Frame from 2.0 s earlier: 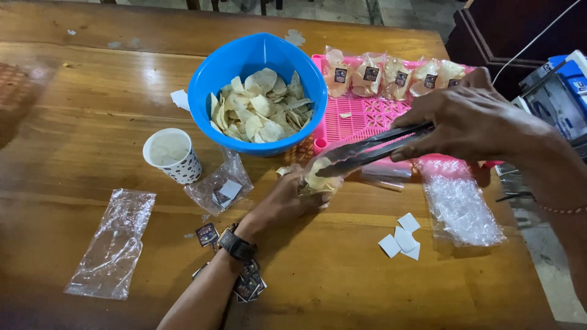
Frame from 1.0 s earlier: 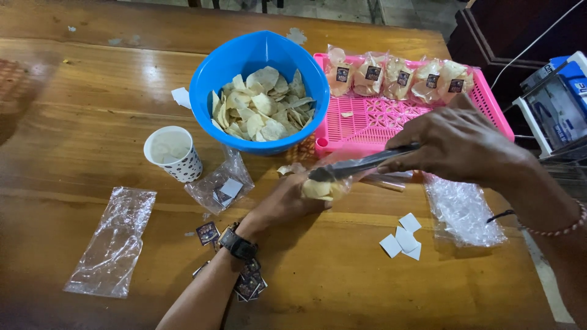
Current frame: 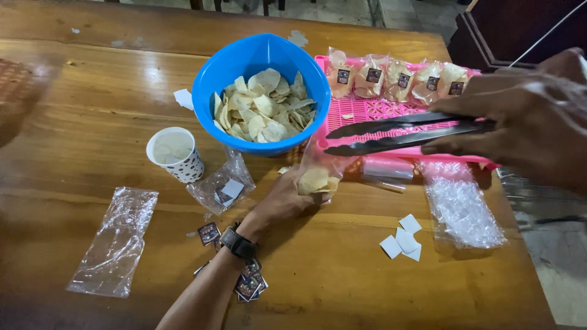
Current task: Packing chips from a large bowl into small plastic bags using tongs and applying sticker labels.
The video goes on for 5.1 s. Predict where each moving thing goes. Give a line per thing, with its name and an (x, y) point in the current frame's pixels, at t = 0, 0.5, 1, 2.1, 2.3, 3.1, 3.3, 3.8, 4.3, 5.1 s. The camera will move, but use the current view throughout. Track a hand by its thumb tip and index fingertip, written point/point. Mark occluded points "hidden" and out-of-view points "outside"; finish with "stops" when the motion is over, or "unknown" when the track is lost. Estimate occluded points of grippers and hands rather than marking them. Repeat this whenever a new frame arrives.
metal tongs: (408, 133) (418, 143) (435, 123) (319, 109) (317, 113) (314, 113) (309, 112) (316, 101) (334, 75) (315, 101)
right hand: (437, 152)/(429, 106) (449, 150)/(439, 119) (462, 143)/(457, 99) (333, 115)/(336, 100) (332, 117)/(338, 102) (330, 120)/(336, 103) (317, 119)/(332, 105) (330, 111)/(342, 96) (339, 82)/(359, 65) (315, 114)/(342, 88)

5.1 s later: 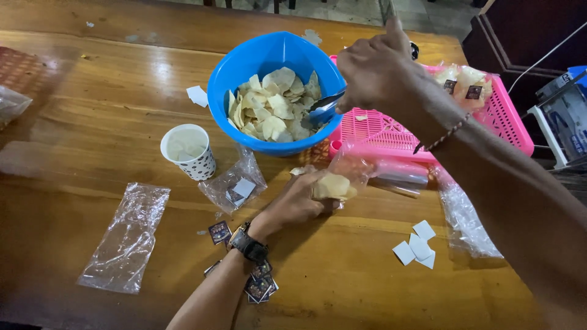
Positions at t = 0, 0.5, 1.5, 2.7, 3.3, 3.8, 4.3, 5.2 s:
metal tongs: (332, 101) (347, 94) (341, 100) (369, 88) (436, 131) (414, 148) (420, 95) (319, 95)
small clear bag of chips: (336, 182) (335, 181) (336, 180) (331, 173) (333, 176) (331, 176) (342, 180) (356, 188)
pale potato chip: hidden hidden (314, 86) (313, 81) (359, 125) (329, 172) hidden hidden
left hand: (340, 205)/(343, 183) (344, 200)/(340, 192) (342, 198)/(340, 187) (338, 195)/(335, 186) (344, 191)/(333, 191) (342, 199)/(343, 180) (351, 211)/(354, 194) (365, 216)/(361, 202)
right hand: (332, 115)/(361, 89) (360, 100)/(381, 94) (351, 106)/(363, 91) (386, 100)/(393, 90) (465, 149)/(459, 127) (455, 168)/(438, 131) (438, 113)/(442, 94) (424, 154)/(401, 132)

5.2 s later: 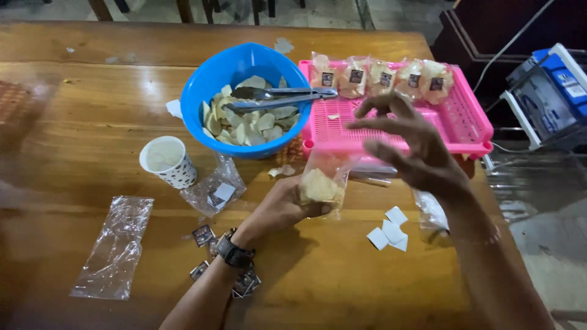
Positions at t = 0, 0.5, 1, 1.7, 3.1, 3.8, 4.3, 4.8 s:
small clear bag of chips: (322, 184) (356, 210) (366, 219) (364, 222) (355, 229) (360, 231) (356, 238) (349, 243)
left hand: (331, 209)/(329, 197) (357, 237)/(357, 204) (366, 242)/(363, 220) (362, 246)/(357, 211) (345, 223)/(348, 215) (346, 226)/(354, 223) (336, 233)/(338, 245) (326, 241)/(332, 255)
right hand: (366, 147)/(347, 129) (388, 217)/(385, 208) (397, 235)/(393, 224) (392, 238)/(392, 232) (367, 223)/(369, 212) (367, 218)/(362, 223) (368, 233)/(372, 254) (363, 253)/(361, 236)

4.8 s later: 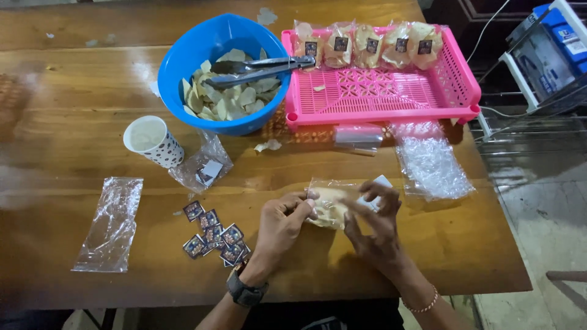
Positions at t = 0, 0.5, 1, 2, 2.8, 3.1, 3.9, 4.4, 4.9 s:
small clear bag of chips: (330, 205) (330, 217) (337, 211) (316, 192) (311, 184) stops
dark square sticker label: (232, 235) (232, 235) (232, 235) (232, 235) (232, 235) (232, 235) (232, 235) (237, 236) (269, 206)
left hand: (311, 206)/(316, 219) (315, 210)/(318, 221) (336, 236)/(318, 181) (322, 240)/(313, 195) (374, 274)/(359, 236) (351, 277)/(354, 272) (339, 322)/(351, 319) (333, 301)/(342, 291) (274, 216)/(271, 201)
right hand: (347, 216)/(342, 199) (327, 235)/(323, 201) (345, 225)/(342, 211) (319, 187)/(340, 200) (353, 169)/(352, 150) (355, 173)/(352, 170) (240, 243)/(229, 224) (245, 238)/(245, 234) (278, 212)/(278, 211)

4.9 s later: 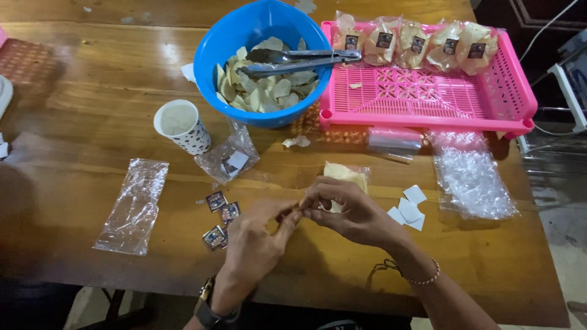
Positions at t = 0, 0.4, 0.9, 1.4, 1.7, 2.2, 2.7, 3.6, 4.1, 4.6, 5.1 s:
small clear bag of chips: (346, 181) (346, 181) (346, 181) (346, 181) (346, 181) (346, 181) (346, 181) (346, 181) (346, 181) (346, 181) (356, 192)
dark square sticker label: (300, 208) (323, 194) (319, 196) (326, 254) (336, 269) (350, 187) (346, 187) (347, 187) (347, 187) (347, 187) (348, 199)
white sticker backing paper: hidden hidden hidden (327, 244) (329, 253) (336, 258) (338, 260) (354, 257) (412, 219) stops
left hand: (298, 216)/(296, 200) (314, 204)/(319, 196) (314, 205)/(320, 193) (326, 231)/(338, 242) (332, 240)/(336, 244) (335, 244)/(337, 225) (339, 246)/(340, 233) (350, 252)/(356, 230) (348, 215)/(342, 179) (331, 200)/(334, 154) (333, 212)/(342, 160)
right hand: (305, 214)/(304, 212) (329, 199)/(330, 181) (329, 203)/(333, 193) (336, 262)/(336, 248) (351, 275)/(350, 267) (351, 186)/(354, 189) (350, 187)/(357, 186) (358, 261)/(351, 256) (414, 218)/(423, 213) (350, 185)/(369, 164) (348, 199)/(359, 193)

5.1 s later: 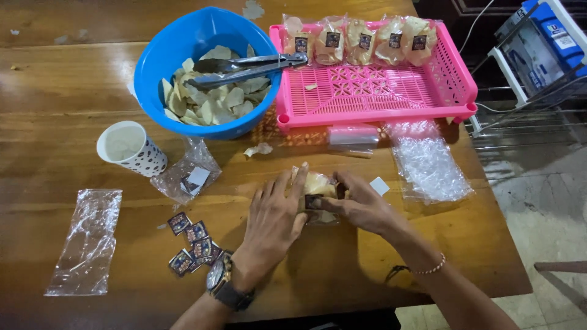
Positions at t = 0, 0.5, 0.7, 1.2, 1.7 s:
small clear bag of chips: (317, 196) (418, 79) (435, 45) (421, 57) (425, 55)
dark square sticker label: (314, 202) (416, 88) (435, 51) (424, 59) (426, 56)
left hand: (303, 216)/(305, 163) (314, 224)/(300, 179) (312, 227)/(301, 189) (321, 233)/(316, 198) (328, 250)/(324, 219)
right hand: (315, 201)/(326, 193) (423, 94)/(428, 87) (435, 52)/(449, 51) (426, 61)/(438, 51) (419, 133)/(425, 97)

